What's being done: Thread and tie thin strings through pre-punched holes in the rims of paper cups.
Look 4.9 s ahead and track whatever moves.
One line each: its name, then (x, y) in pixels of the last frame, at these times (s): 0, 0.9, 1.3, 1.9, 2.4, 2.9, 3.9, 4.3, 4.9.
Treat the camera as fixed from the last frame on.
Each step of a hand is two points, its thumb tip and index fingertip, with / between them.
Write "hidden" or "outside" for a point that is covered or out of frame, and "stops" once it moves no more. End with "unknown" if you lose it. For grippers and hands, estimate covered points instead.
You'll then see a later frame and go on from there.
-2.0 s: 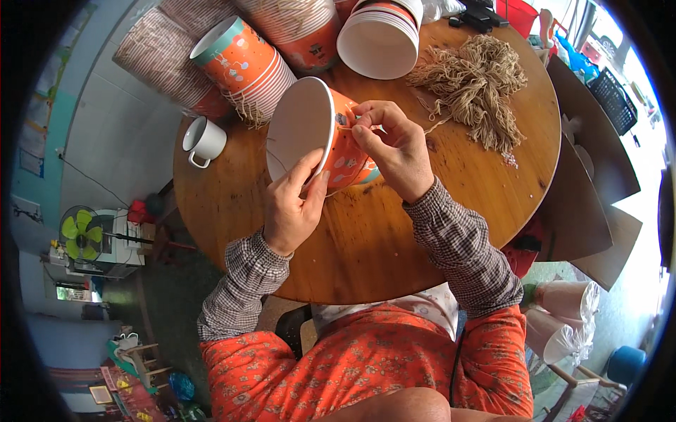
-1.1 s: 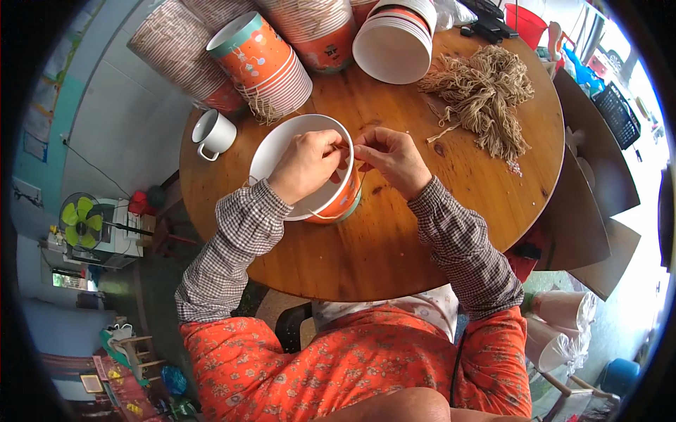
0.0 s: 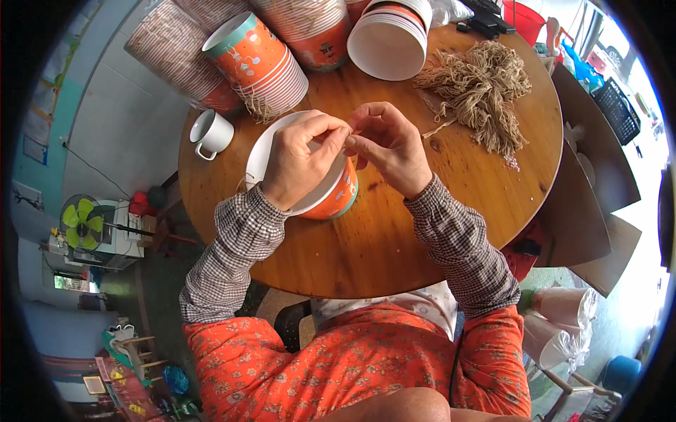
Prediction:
orange paper cup with teal base: (308, 169) (308, 174) (310, 173) (309, 144) (316, 152) (318, 153) (317, 163) (306, 165) (306, 159)
thin beige string: (349, 135) (342, 137) (347, 137) (320, 157) (329, 143) (333, 141) (334, 141) (330, 153) (343, 139)
left hand: (342, 128)/(341, 131) (332, 136)/(341, 137) (349, 150)/(355, 145) (313, 140)/(314, 146) (325, 137)/(323, 146) (321, 140)/(320, 143) (322, 136)/(320, 143) (324, 134)/(324, 139) (323, 121)/(327, 128)
right hand: (351, 136)/(355, 119) (348, 142)/(350, 134) (351, 140)/(351, 133) (345, 171)/(336, 161) (336, 163)/(339, 154) (347, 143)/(345, 143) (346, 152)/(349, 142) (339, 164)/(338, 153) (347, 152)/(346, 134)

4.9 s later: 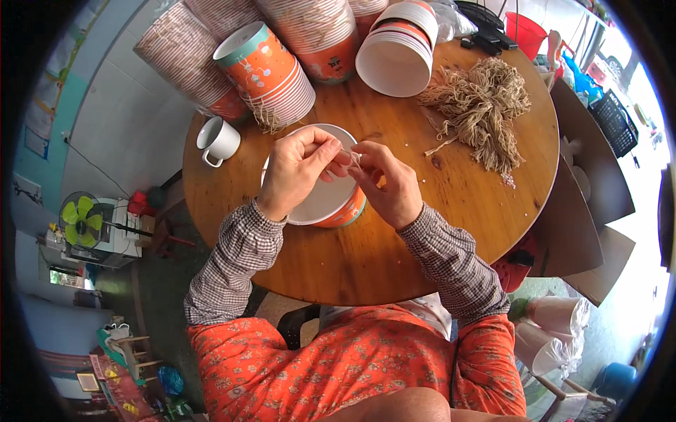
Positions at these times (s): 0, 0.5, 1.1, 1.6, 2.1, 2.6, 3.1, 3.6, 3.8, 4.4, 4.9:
orange paper cup with teal base: (317, 176) (323, 175) (315, 182) (311, 183) stops
thin beige string: (353, 158) (358, 166) (355, 171) (345, 159) (342, 165) (343, 167) (343, 169) (344, 169) (348, 172) (343, 172) (344, 176)
left hand: (335, 141)/(338, 148) (335, 156)/(333, 169) (345, 168)/(354, 169) (341, 166)/(342, 168) (333, 165)/(333, 163) (333, 164)/(336, 158) (335, 161)/(338, 168) (334, 161)/(340, 169) (337, 171)/(343, 173) (334, 173)/(333, 167) (340, 179)/(340, 174)
right hand: (356, 170)/(355, 153) (374, 152)/(369, 148) (353, 157)/(353, 152) (352, 169)/(350, 167) (349, 176)/(352, 172) (351, 172)/(351, 166) (354, 174)/(354, 164) (352, 184)/(354, 174) (357, 178)/(359, 168) (352, 169)/(352, 168) (353, 167)/(350, 167)

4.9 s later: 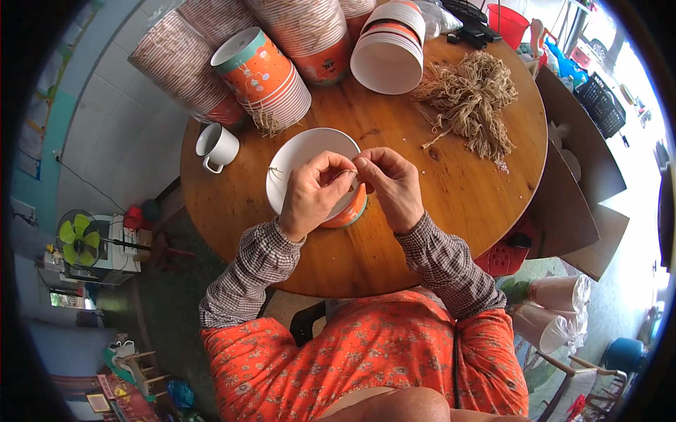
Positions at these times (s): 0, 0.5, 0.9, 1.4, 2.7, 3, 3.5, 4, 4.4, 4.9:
left hand: (349, 174)/(349, 169) (338, 166)/(338, 170) (341, 175)/(341, 172) (334, 171)/(338, 173) (349, 176)/(349, 169) (350, 174)/(350, 167) (351, 175)/(351, 170) (347, 175)/(347, 172) (355, 174)/(351, 166) (355, 174)/(351, 162)
right hand: (361, 161)/(357, 162) (353, 192)/(355, 181) (350, 192)/(352, 185) (353, 187)/(355, 178) (363, 174)/(366, 168) (363, 171)/(367, 166) (362, 172)/(365, 165) (361, 184)/(360, 169) (366, 179)/(365, 169) (366, 179)/(363, 169)

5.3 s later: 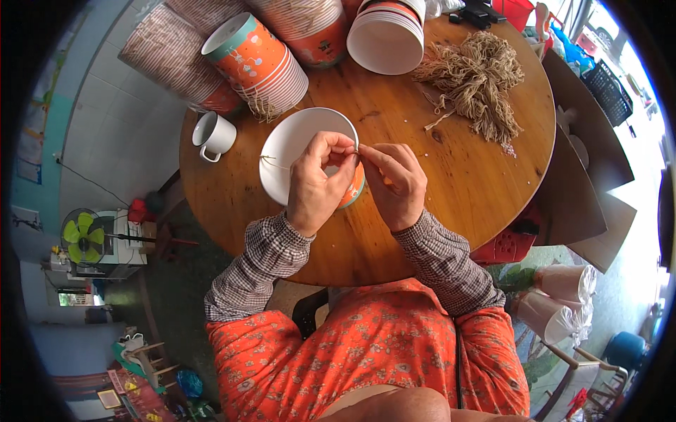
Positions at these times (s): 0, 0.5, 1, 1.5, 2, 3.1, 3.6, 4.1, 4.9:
orange paper cup with teal base: (312, 158) (313, 159) (312, 160) (313, 160) (311, 160) (312, 160) (299, 168) (303, 175) (324, 155)
thin beige string: (356, 153) (357, 153) (356, 155) (358, 153) (361, 150) (347, 146) (329, 163) stops
left hand: (354, 155)/(347, 145) (352, 153)/(347, 142) (349, 156)/(345, 136) (349, 147)/(349, 134) (361, 154)/(360, 147) (342, 158)/(339, 153) (325, 165)/(323, 167) (311, 157)/(316, 149) (278, 150)/(282, 146)
right hand: (367, 163)/(365, 149) (361, 161)/(361, 151) (365, 162)/(365, 152) (367, 153)/(368, 149) (371, 141)/(370, 143) (357, 126)/(358, 128) (332, 152)/(335, 147) (330, 176)/(329, 173) (374, 183)/(374, 172)

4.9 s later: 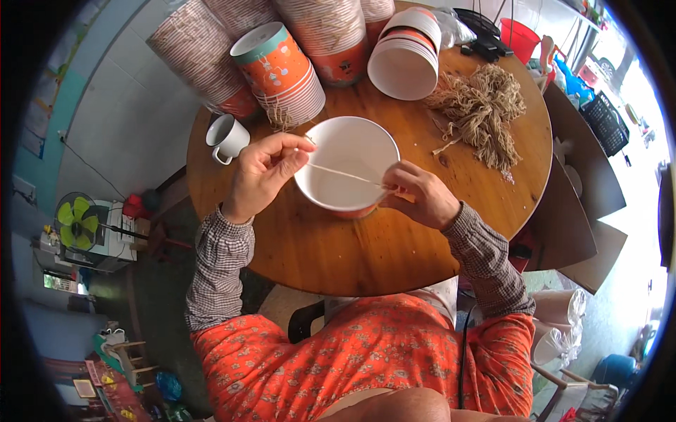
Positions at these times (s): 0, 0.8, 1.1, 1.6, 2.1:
orange paper cup with teal base: (346, 167) (265, 103) (235, 44) (256, 39) (266, 59)
thin beige string: (346, 175) (254, 97) hidden hidden hidden
left hand: (308, 156)/(310, 152) (274, 176)/(268, 159) (308, 167)/(309, 159) (326, 173)/(328, 169) (328, 173)/(331, 168)
right hand: (388, 198)/(389, 187) (311, 80)/(317, 83) (284, 33)/(280, 45) (285, 31)/(299, 18) (262, 57)/(271, 34)

